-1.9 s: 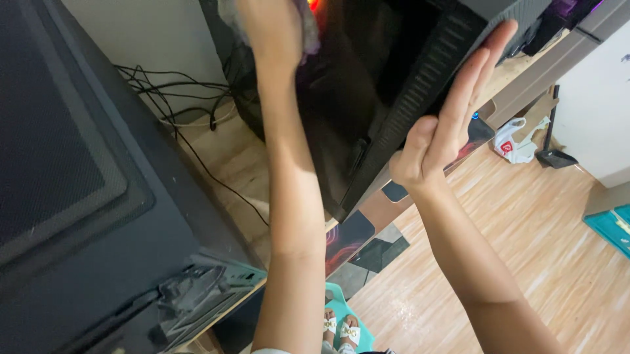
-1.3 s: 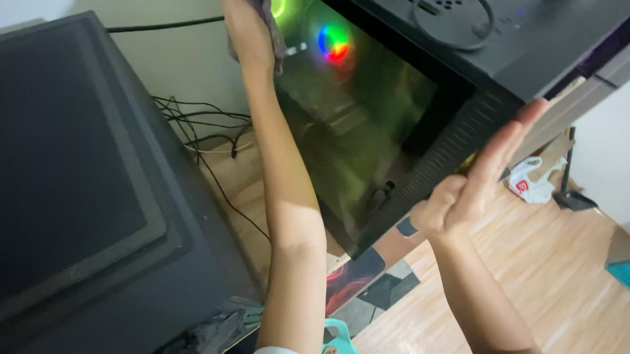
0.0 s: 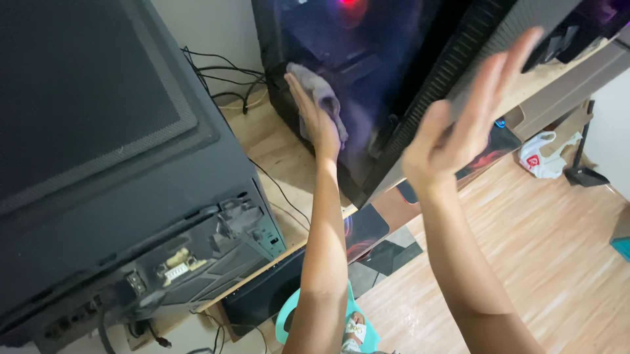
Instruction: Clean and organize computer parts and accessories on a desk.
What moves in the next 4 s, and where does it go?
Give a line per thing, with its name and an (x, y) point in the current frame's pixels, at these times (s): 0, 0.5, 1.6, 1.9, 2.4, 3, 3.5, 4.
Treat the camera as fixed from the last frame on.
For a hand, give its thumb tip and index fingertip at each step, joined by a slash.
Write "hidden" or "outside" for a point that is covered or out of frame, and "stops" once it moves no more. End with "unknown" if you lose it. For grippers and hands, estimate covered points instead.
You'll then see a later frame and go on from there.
purple-gray cleaning cloth: (323, 100) (345, 116) (385, 198) (411, 167) (439, 219) (453, 213) (434, 196) (449, 202)
left hand: (316, 94)/(287, 73) (343, 108)/(312, 93) (387, 197)/(362, 173) (415, 182)/(399, 152) (425, 196)/(416, 175) (412, 181)/(404, 163) (418, 181)/(411, 163) (424, 196)/(408, 174)
right hand: (438, 100)/(496, 54) (410, 117)/(434, 87) (418, 145)/(429, 118) (418, 186)/(412, 166) (455, 210)/(449, 204) (465, 207)/(460, 202) (447, 186)/(444, 180) (460, 196)/(456, 185)

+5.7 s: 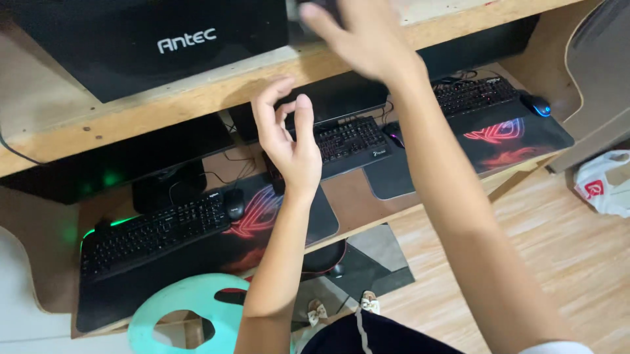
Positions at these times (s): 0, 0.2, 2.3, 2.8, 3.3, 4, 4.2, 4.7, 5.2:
purple-gray cleaning cloth: (307, 18) (318, 10) outside outside outside outside outside outside outside
left hand: (307, 100)/(295, 87) (297, 99)/(283, 87) outside outside outside outside outside outside outside
right hand: (309, 17)/outside (293, 29)/(289, 3) outside unknown

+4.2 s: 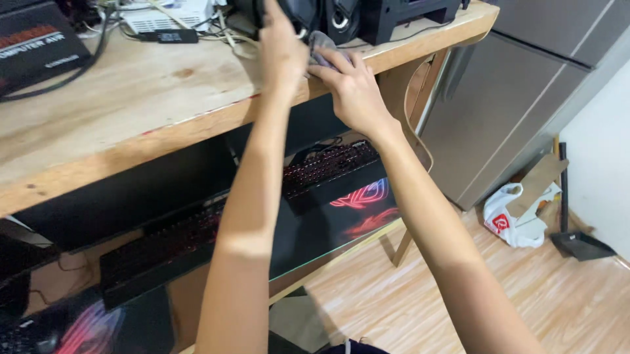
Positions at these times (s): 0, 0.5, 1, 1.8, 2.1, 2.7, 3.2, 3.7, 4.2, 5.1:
purple-gray cleaning cloth: (323, 49) (343, 0) (367, 20) (369, 19) outside outside (377, 32) (347, 98) (390, 98) (275, 36)
left hand: (294, 36)/(271, 1) (281, 24)/outside (290, 46)/(260, 12) (303, 59)/(281, 28) (301, 65)/(279, 35) (306, 70)/(283, 39) (300, 79)/(289, 55) (310, 95)/(304, 78) (397, 68)/(382, 43) (301, 16)/outside
right hand: (333, 84)/(312, 67) (356, 31)/(342, 4) (322, 33)/(319, 34) (373, 49)/(363, 25) (416, 0)/outside (408, 7)/outside (382, 44)/(372, 31) (365, 87)/(363, 68) (410, 67)/(407, 61) (313, 20)/outside

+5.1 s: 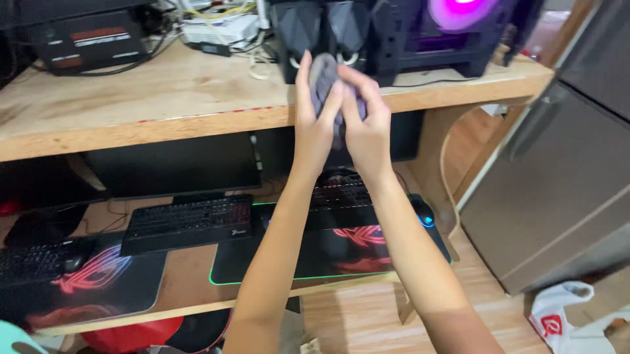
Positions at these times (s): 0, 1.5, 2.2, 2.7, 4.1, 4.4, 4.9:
purple-gray cleaning cloth: (330, 93) (255, 91) stops
black wireless microphone: hidden outside outside (348, 53) (570, 98) (576, 97) (575, 92)
black folded tripod: (524, 25) (524, 25) (524, 25) (524, 25) (524, 25) outside outside
left hand: (333, 87)/(312, 52) (314, 47)/(291, 11) (310, 26)/outside (356, 56)/(334, 25) (585, 109)/(552, 78) (591, 108)/(557, 75) (586, 102)/(556, 71)
right hand: (342, 92)/(338, 72) outside outside (356, 125)/(392, 106) (585, 31)/outside (570, 19)/outside (555, 17)/outside

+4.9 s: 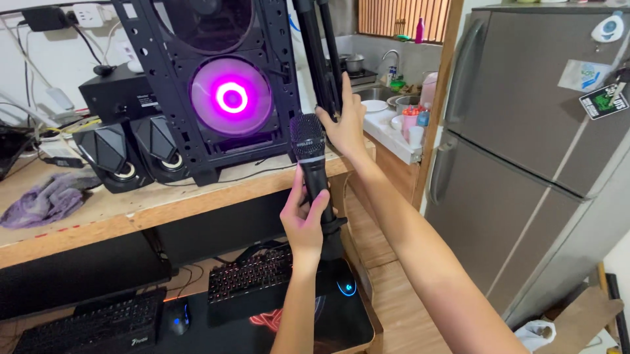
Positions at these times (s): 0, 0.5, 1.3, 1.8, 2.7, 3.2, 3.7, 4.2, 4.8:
black wireless microphone: (317, 185) (326, 183) (426, 221) (613, 338) hidden hidden hidden hidden hidden
black folded tripod: (321, 49) (365, 75) (493, 201) outside hidden hidden hidden hidden hidden
left hand: (325, 194)/(300, 167) (333, 194)/(308, 161) (435, 238)/(440, 222) outside outside unknown
right hand: (319, 111)/(348, 72) (354, 114)/(394, 73) (482, 278)/(512, 235) outside unknown

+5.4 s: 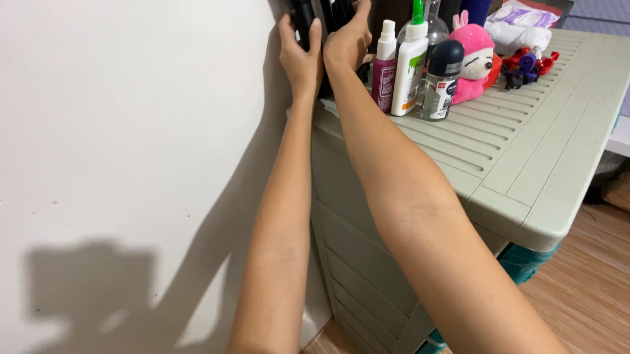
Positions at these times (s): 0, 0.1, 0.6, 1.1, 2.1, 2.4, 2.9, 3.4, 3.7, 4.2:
black wireless microphone: (305, 25) (308, 25) (306, 66) (321, 99) (315, 102) (319, 95) (330, 82) stops
black folded tripod: (340, 14) (338, 15) (332, 31) (359, 47) (342, 39) (337, 30) (355, 28) (362, 17) (367, 20) (379, 14)
left hand: (315, 24)/(293, 8) (318, 23)/(293, 7) (312, 42)/(303, 44) (328, 86)/(318, 85) (327, 76)/(325, 64) (333, 68)/(331, 67) (337, 7)/outside outside outside (364, 1)/outside
right hand: (341, 31)/(355, 1) (337, 28)/outside (333, 26)/(342, 18) (329, 26)/(345, 21) (327, 49)/(338, 23) (331, 39)/(347, 19) (334, 29)/(347, 15) (338, 31)/(367, 8) (338, 43)/(368, 16) (359, 45)/(387, 26)

